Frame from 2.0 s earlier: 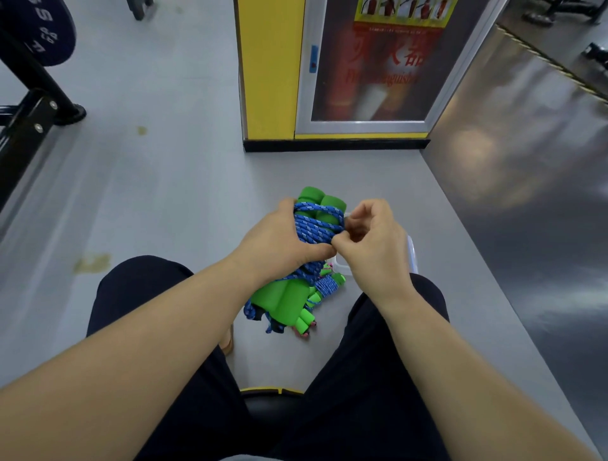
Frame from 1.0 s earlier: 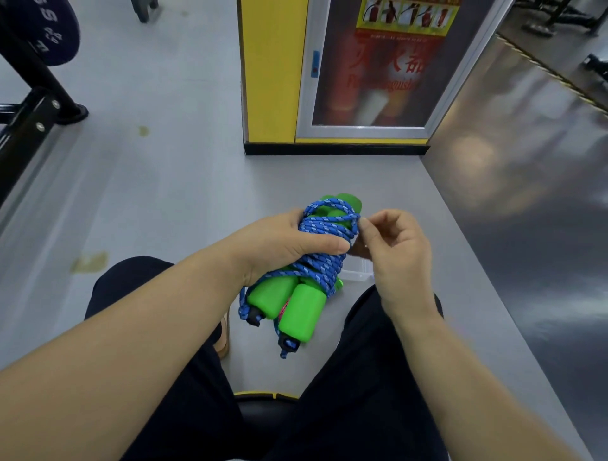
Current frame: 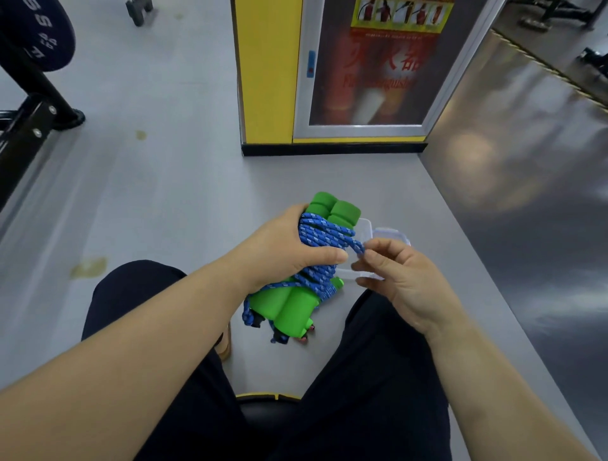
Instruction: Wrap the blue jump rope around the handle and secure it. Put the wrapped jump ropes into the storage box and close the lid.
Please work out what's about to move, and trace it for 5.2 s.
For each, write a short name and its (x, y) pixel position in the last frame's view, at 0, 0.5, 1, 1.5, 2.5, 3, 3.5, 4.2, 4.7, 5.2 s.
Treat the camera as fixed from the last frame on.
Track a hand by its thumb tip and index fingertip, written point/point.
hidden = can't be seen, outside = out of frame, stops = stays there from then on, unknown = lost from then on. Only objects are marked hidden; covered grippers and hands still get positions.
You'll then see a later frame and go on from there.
blue jump rope with green handles: (312, 259) (318, 269) (310, 273) (310, 270) (368, 260) (359, 263) (319, 221) (259, 259) stops
clear plastic storage box: (356, 251) (356, 251) (356, 251) (356, 251) (356, 251) (344, 215) (298, 190) (260, 238) (265, 249) (265, 249)
left hand: (350, 253)/(334, 217) (350, 242)/(343, 227) (343, 275)/(305, 215) (314, 294)/(314, 284) (334, 254)/(328, 261) (330, 258)/(328, 260) (279, 224)/(280, 224) (245, 265)/(245, 268) (246, 261)/(240, 259) (286, 272)/(284, 270)
right hand: (360, 250)/(360, 248) (356, 235)/(324, 218) (310, 227)/(314, 220) (332, 212)/(312, 227) (360, 245)/(362, 250) (359, 250)/(360, 257) (321, 211)/(319, 213) (262, 251)/(267, 255) (259, 256)/(269, 242) (304, 264)/(330, 268)

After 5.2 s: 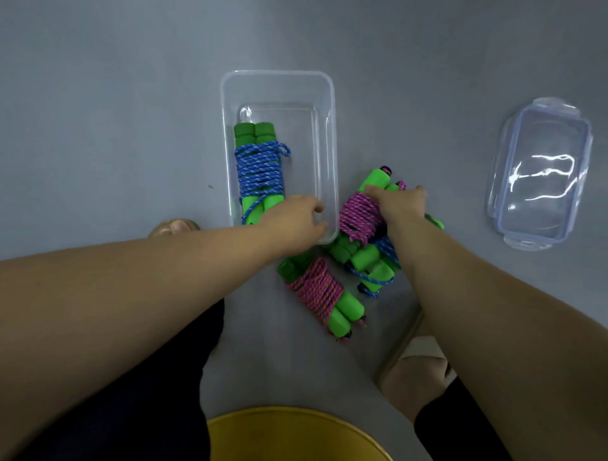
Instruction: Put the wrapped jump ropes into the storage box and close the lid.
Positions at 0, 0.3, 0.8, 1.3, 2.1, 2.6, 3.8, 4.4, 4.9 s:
blue jump rope with green counter handles: (387, 254) (387, 254) (387, 254) (387, 254) (388, 248) (405, 231) (260, 167) stops
pink and white jump rope with green handles: (362, 217) (377, 210) (306, 178) (301, 168) stops
left hand: (327, 218)/(320, 200) (310, 194)/(313, 191) (255, 176)/(251, 162) (272, 190)/(278, 145) (359, 198)/(357, 195) (397, 245)/(386, 245) (264, 207)/(236, 150) (268, 217)/(248, 149) (275, 194)/(246, 136)
right hand: (362, 184)/(411, 192) (384, 176)/(398, 173) (291, 139)/(302, 105) (298, 178)/(294, 140) (405, 219)/(427, 220) (393, 220)/(396, 225) (266, 132)/(273, 131) (249, 123)/(262, 128) (253, 122)/(269, 124)

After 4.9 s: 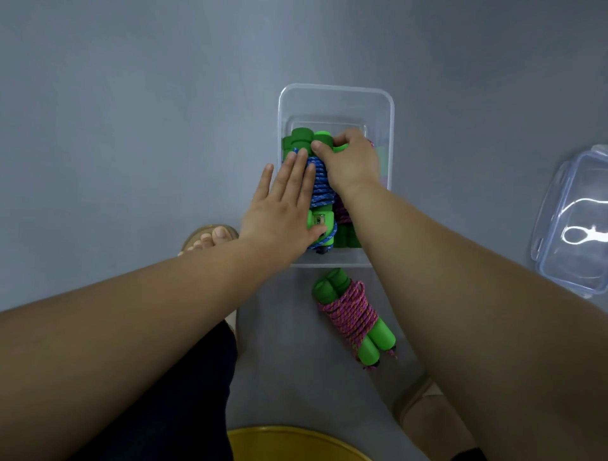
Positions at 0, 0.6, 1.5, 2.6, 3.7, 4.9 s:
pink and orange jump rope with green handles: (351, 314) (351, 314) (381, 194) (359, 183) stops
clear box lid with blue rim: (579, 223) (579, 223) (579, 223) (579, 223) (552, 236) (334, 175)
left hand: (328, 213)/(308, 152) (328, 214)/(324, 160) (323, 203)/(323, 187) (357, 217)/(353, 204) (524, 251)/(516, 251) (291, 195)/(256, 133)
right hand: (315, 137)/(328, 140) (368, 260)/(381, 259) (353, 205)/(419, 165) (406, 221)/(423, 197) (550, 270)/(553, 287) (384, 191)/(413, 170)

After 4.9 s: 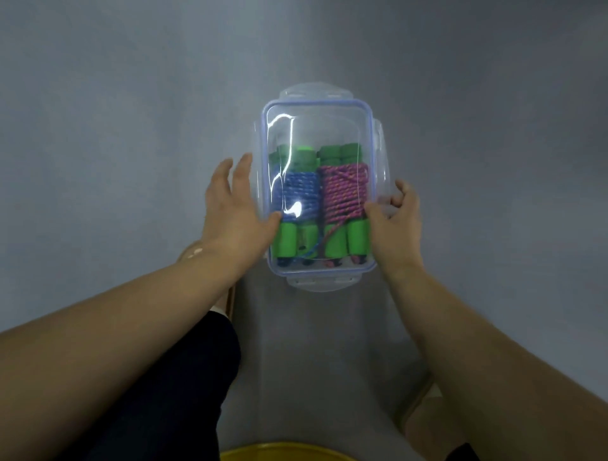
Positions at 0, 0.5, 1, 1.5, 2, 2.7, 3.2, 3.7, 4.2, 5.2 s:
blue jump rope with green counter handles: (298, 198) (298, 198) (298, 198) (298, 198) (298, 198) (361, 206) (361, 208) (340, 205) (315, 189) (313, 192)
pink and orange jump rope with green handles: (345, 195) (345, 195) (345, 195) (345, 195) (345, 195) (373, 159) (374, 161) (374, 173) (356, 196) (355, 198)
clear plastic storage box: (319, 195) (319, 195) (319, 195) (319, 195) (319, 195) (363, 179) (363, 181) (348, 186) (336, 188) (334, 190)
clear box lid with blue rim: (320, 187) (321, 185) (321, 183) (320, 186) (322, 187) (368, 173) (368, 176) (353, 180) (340, 183) (338, 186)
left hand: (279, 208)/(243, 151) (323, 196)/(289, 145) (332, 201)/(299, 148) (330, 201)/(297, 149) (329, 203)/(297, 152) (356, 190)/(302, 121) (359, 192)/(304, 124) (322, 201)/(278, 198) (292, 158)/(271, 146) (288, 198)/(282, 200)
right hand: (368, 199)/(394, 179) (371, 177)/(376, 180) (309, 116)/(322, 85) (299, 102)/(317, 99) (347, 254)/(331, 264) (434, 195)/(452, 184) (413, 194)/(416, 197) (410, 189)/(443, 165) (367, 206)/(377, 206) (366, 229)/(373, 218)

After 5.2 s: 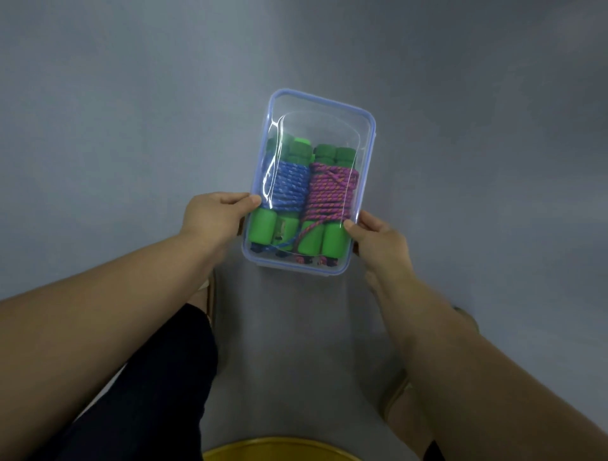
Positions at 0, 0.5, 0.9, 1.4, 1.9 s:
blue jump rope with green counter handles: (287, 189) (285, 192) (286, 189) (348, 72) (367, 22)
pink and orange jump rope with green handles: (331, 194) (329, 197) (327, 195) (400, 67) (419, 13)
clear plastic storage box: (309, 186) (309, 189) (308, 188) (375, 64) (396, 12)
clear box lid with blue rim: (309, 183) (309, 186) (307, 184) (375, 60) (396, 8)
left hand: (261, 196)/(256, 198) (279, 143)/(277, 141) (267, 175)/(253, 177) (329, 77)/(333, 81) (358, 13)/(341, 37)
right hand: (342, 225)/(350, 213) (356, 168)/(356, 155) (321, 227)/(336, 230) (402, 116)/(403, 111) (420, 63)/(423, 67)

